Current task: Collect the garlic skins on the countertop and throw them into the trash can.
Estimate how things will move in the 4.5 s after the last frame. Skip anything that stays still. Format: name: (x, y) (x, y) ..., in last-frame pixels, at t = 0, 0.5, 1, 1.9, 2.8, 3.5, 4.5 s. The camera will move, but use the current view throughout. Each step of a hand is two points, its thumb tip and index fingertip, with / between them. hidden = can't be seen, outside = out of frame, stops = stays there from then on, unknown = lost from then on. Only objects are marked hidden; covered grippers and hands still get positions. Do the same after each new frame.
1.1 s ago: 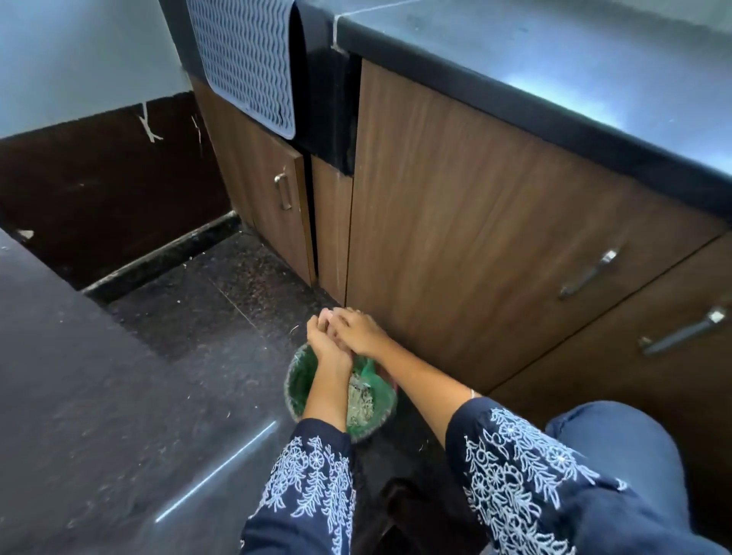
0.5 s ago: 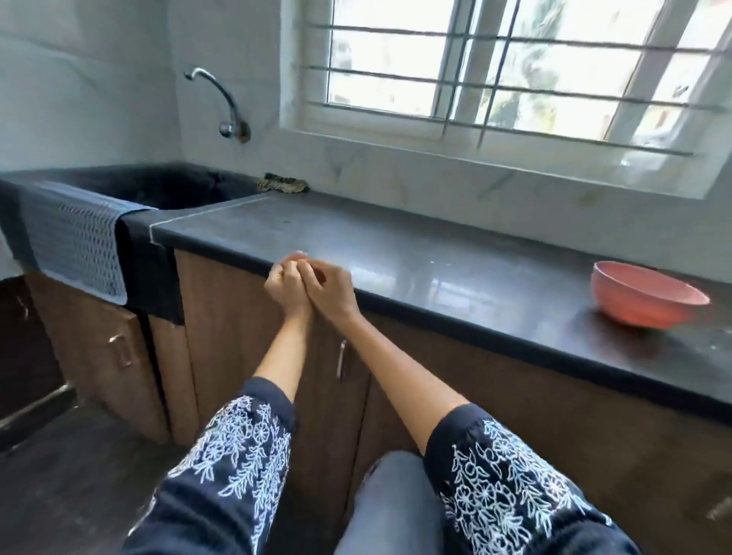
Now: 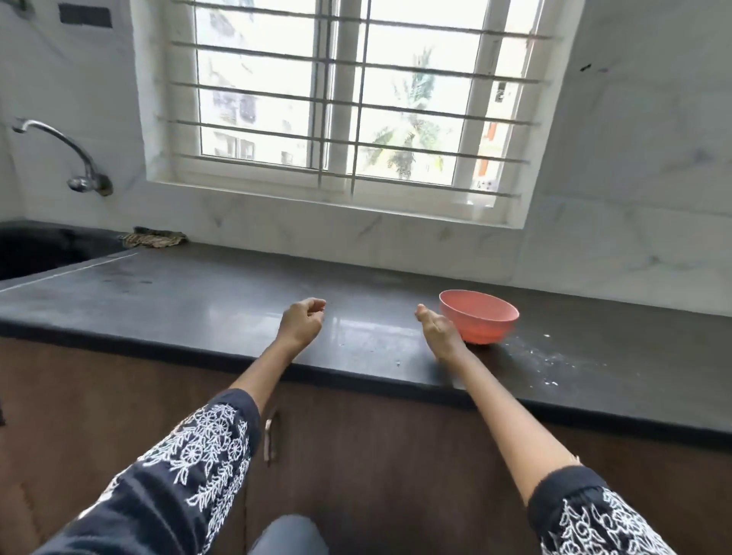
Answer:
small bits of garlic skin: (398, 363) (398, 363) (398, 363) (390, 360) (374, 366) (375, 410) (371, 412)
left hand: (320, 312)/(324, 303) (329, 310)/(332, 306) (372, 317)/(377, 322) (337, 289)/(334, 288) (372, 397)/(399, 417) (370, 392)/(404, 417) (365, 398)/(398, 418)
right hand: (420, 308)/(416, 323) (381, 308)/(369, 309) (417, 287)/(408, 283) (361, 310)/(348, 309) (392, 300)/(380, 301) (368, 307)/(354, 308) (370, 327)/(345, 335)

